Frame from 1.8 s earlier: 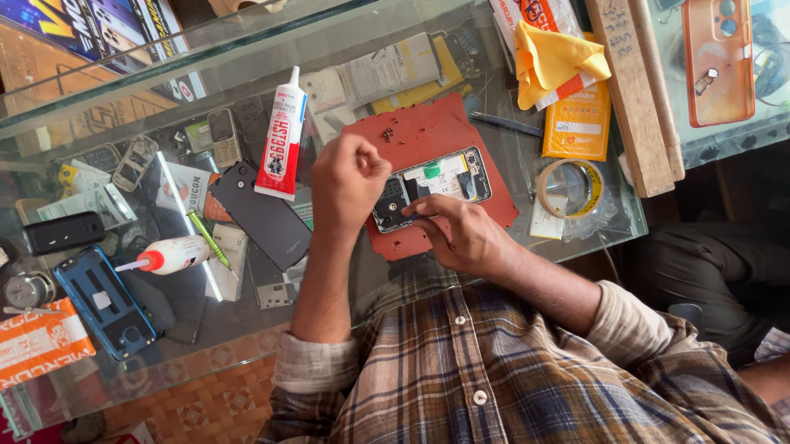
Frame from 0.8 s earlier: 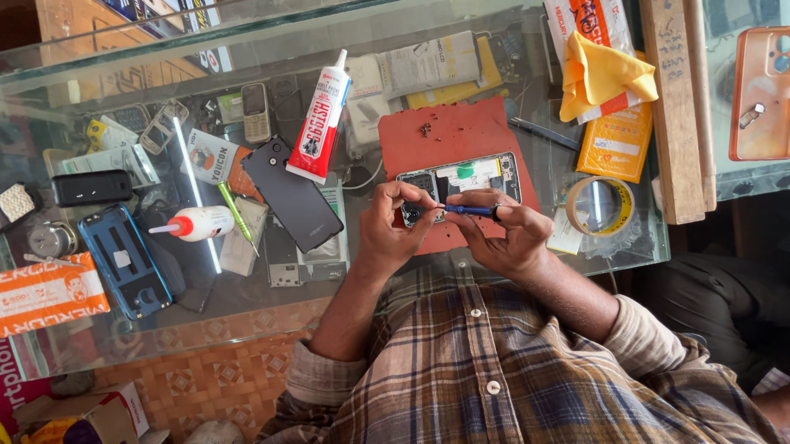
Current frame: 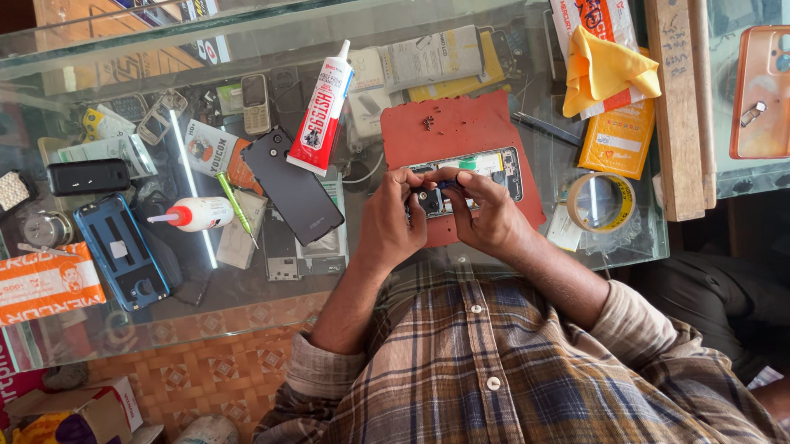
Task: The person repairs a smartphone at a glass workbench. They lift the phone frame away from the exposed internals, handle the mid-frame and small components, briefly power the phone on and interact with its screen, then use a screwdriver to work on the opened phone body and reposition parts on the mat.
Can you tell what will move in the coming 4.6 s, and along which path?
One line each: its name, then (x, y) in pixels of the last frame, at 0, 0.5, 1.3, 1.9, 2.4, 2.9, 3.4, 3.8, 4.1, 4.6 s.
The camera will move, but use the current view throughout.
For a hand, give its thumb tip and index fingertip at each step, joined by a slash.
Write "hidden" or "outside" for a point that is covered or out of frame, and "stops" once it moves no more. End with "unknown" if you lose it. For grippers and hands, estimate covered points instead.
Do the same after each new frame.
blue precision screwdriver: (447, 185) (443, 174) (441, 180) (445, 177) (439, 178) (470, 168) (461, 200) (456, 204) (447, 191) (448, 158)
left hand: (414, 197)/(414, 180) (399, 176)/(395, 165) (426, 123)/(421, 123) (408, 129)/(403, 123) (416, 130)/(407, 133) (389, 157)/(374, 158) (420, 211)/(389, 201) (425, 213)/(395, 201) (427, 195)/(400, 180) (417, 182)/(410, 157)
right hand: (449, 192)/(457, 178) (439, 187)/(458, 165) (435, 195)/(453, 167) (436, 187)/(457, 162) (435, 189)/(453, 164) (455, 182)/(491, 156) (450, 213)/(498, 189) (445, 215)/(489, 191) (445, 198)/(461, 183) (450, 167)/(463, 149)

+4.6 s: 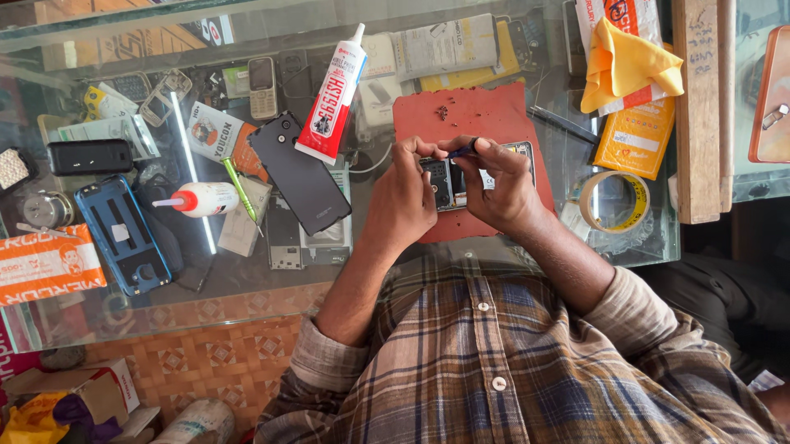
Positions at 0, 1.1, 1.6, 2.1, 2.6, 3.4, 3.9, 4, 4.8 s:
blue precision screwdriver: (462, 150) (458, 145) (457, 145) (458, 140) (456, 139) (476, 141) (469, 169) (470, 171) (440, 191)
left hand: (428, 174)/(421, 148) outside outside (387, 119)/(405, 115) (437, 113)/(437, 112) (410, 163)/(396, 153) (422, 186)/(417, 172) (422, 185)/(416, 175) (420, 188)/(408, 184)
right hand: (463, 160)/(478, 142) (439, 152)/(472, 129) (439, 150)/(471, 129) (451, 152)/(477, 126) (454, 156)/(479, 131) (463, 159)/(507, 132) (452, 183)/(500, 159) (453, 186)/(504, 163) (435, 201)/(458, 187)

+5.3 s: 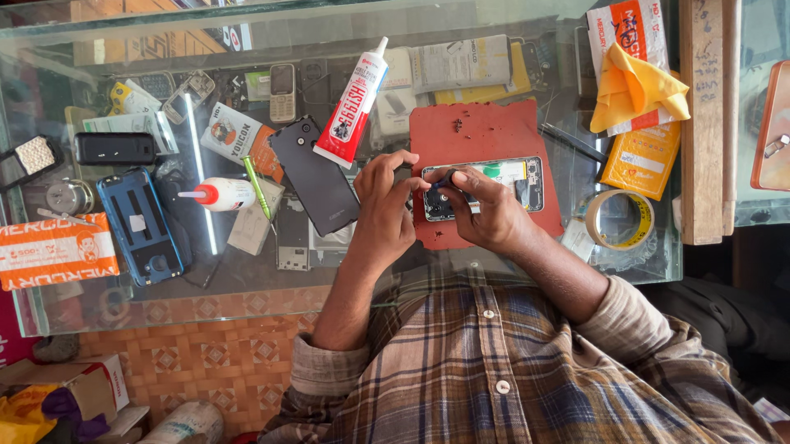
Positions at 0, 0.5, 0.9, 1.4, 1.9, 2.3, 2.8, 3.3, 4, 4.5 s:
left hand: (397, 209)/(425, 186) (393, 204)/(418, 180) (395, 205)/(423, 186) (397, 206)/(424, 188) (399, 205)/(426, 189) (409, 187)/(418, 173) (420, 185)/(416, 171) (422, 189)/(417, 185) (424, 186)/(419, 188) (431, 185)/(415, 192)
right hand: (448, 189)/(456, 171) (447, 182)/(465, 168) (453, 183)/(470, 165) (450, 187)/(465, 168) (450, 186)/(461, 171) (438, 192)/(455, 165) (446, 189)/(452, 174) (445, 192)/(449, 173) (452, 194)/(441, 172) (455, 192)/(450, 173)

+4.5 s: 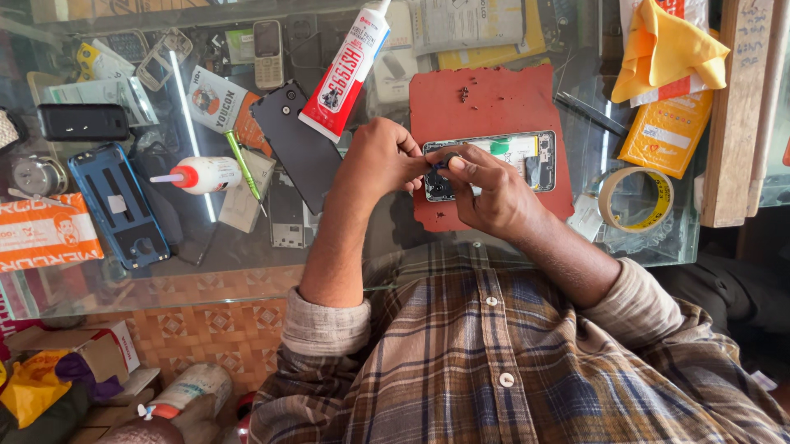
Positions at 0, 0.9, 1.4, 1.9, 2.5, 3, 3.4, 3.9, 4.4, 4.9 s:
blue precision screwdriver: (443, 164) (446, 161) (447, 161) (447, 158) (437, 158) (440, 156) (451, 167) (538, 140) (676, 157) (649, 163)
left hand: (433, 160)/(415, 168) (425, 161)/(413, 157) (425, 165)/(410, 167) (423, 165)/(410, 157) (420, 162)/(417, 154) (421, 161)/(416, 154) (429, 98)/(427, 91) (459, 84)/(452, 93) (452, 81)/(450, 79) (424, 113)/(410, 110)
right hand: (458, 170)/(453, 151) (450, 168)/(461, 148) (454, 168)/(460, 151) (440, 173)/(456, 152) (437, 173)/(457, 151) (434, 173)/(458, 146) (433, 172)/(453, 148) (512, 153)/(579, 143) (632, 160)/(732, 168) (608, 158)/(711, 168)

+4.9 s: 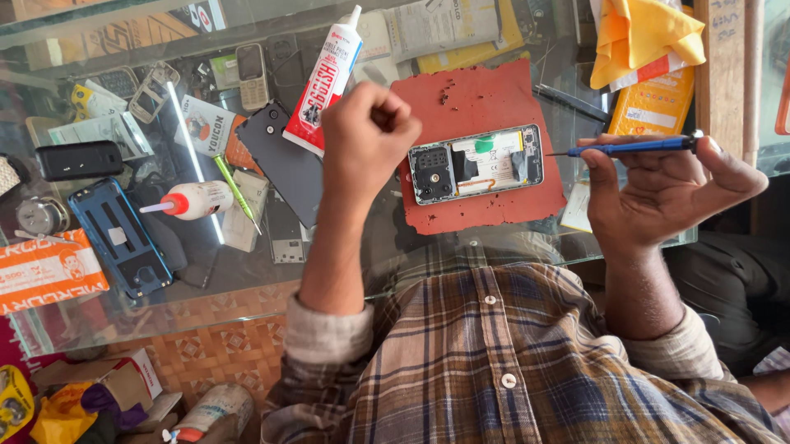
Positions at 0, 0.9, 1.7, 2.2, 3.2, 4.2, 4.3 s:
blue precision screwdriver: (631, 147) (472, 214) (429, 139) (418, 135) (423, 136) (428, 120) (429, 118)
left hand: (406, 119)/(392, 117) (436, 216)/(406, 202) (403, 173)/(387, 144) (444, 215)/(387, 137) (442, 206)/(385, 134) (422, 211)/(380, 166) (415, 211)/(383, 175)
right hand: (590, 146)/(692, 146) (457, 222)/(476, 203) (434, 149)/(445, 131) (423, 149)/(456, 112) (413, 148)/(433, 123) (421, 133)/(445, 111) (425, 133)/(448, 112)

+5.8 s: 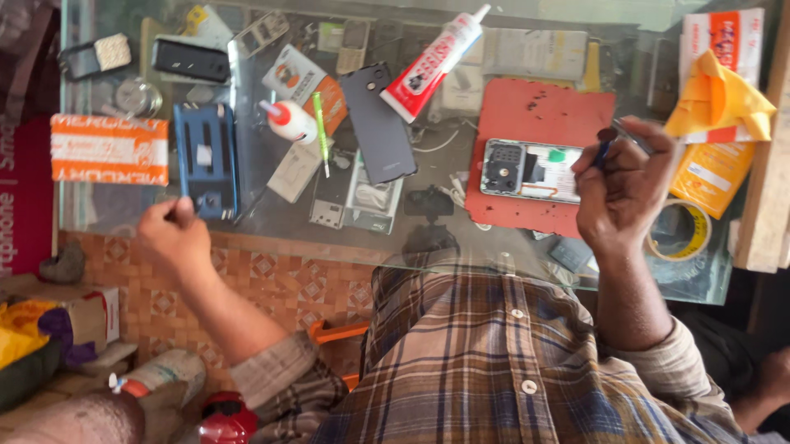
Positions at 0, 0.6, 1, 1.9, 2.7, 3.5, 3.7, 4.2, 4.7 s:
blue precision screwdriver: (604, 148) (511, 226) (576, 195) (622, 190) (583, 172) (620, 182) (630, 189) (566, 226) (569, 219)
blue phone back cover: (206, 160) (362, 232) (524, 195) (573, 169) (334, 253) (205, 165) (214, 159) stops
left hand: (186, 192)/(179, 197) (300, 240)/(294, 235) (447, 195)/(440, 192) (475, 181)/(475, 167) (292, 258)/(291, 254) (208, 205)/(211, 245) (273, 183)/(261, 203) (532, 118)/(531, 117) (534, 123)/(532, 117)
right hand: (589, 165)/(626, 134) (483, 230)/(484, 209) (555, 198)/(551, 202) (605, 187)/(596, 197) (573, 180)/(563, 169) (599, 183)/(632, 174) (605, 193)/(678, 177) (552, 232)/(588, 234) (555, 228)/(593, 222)

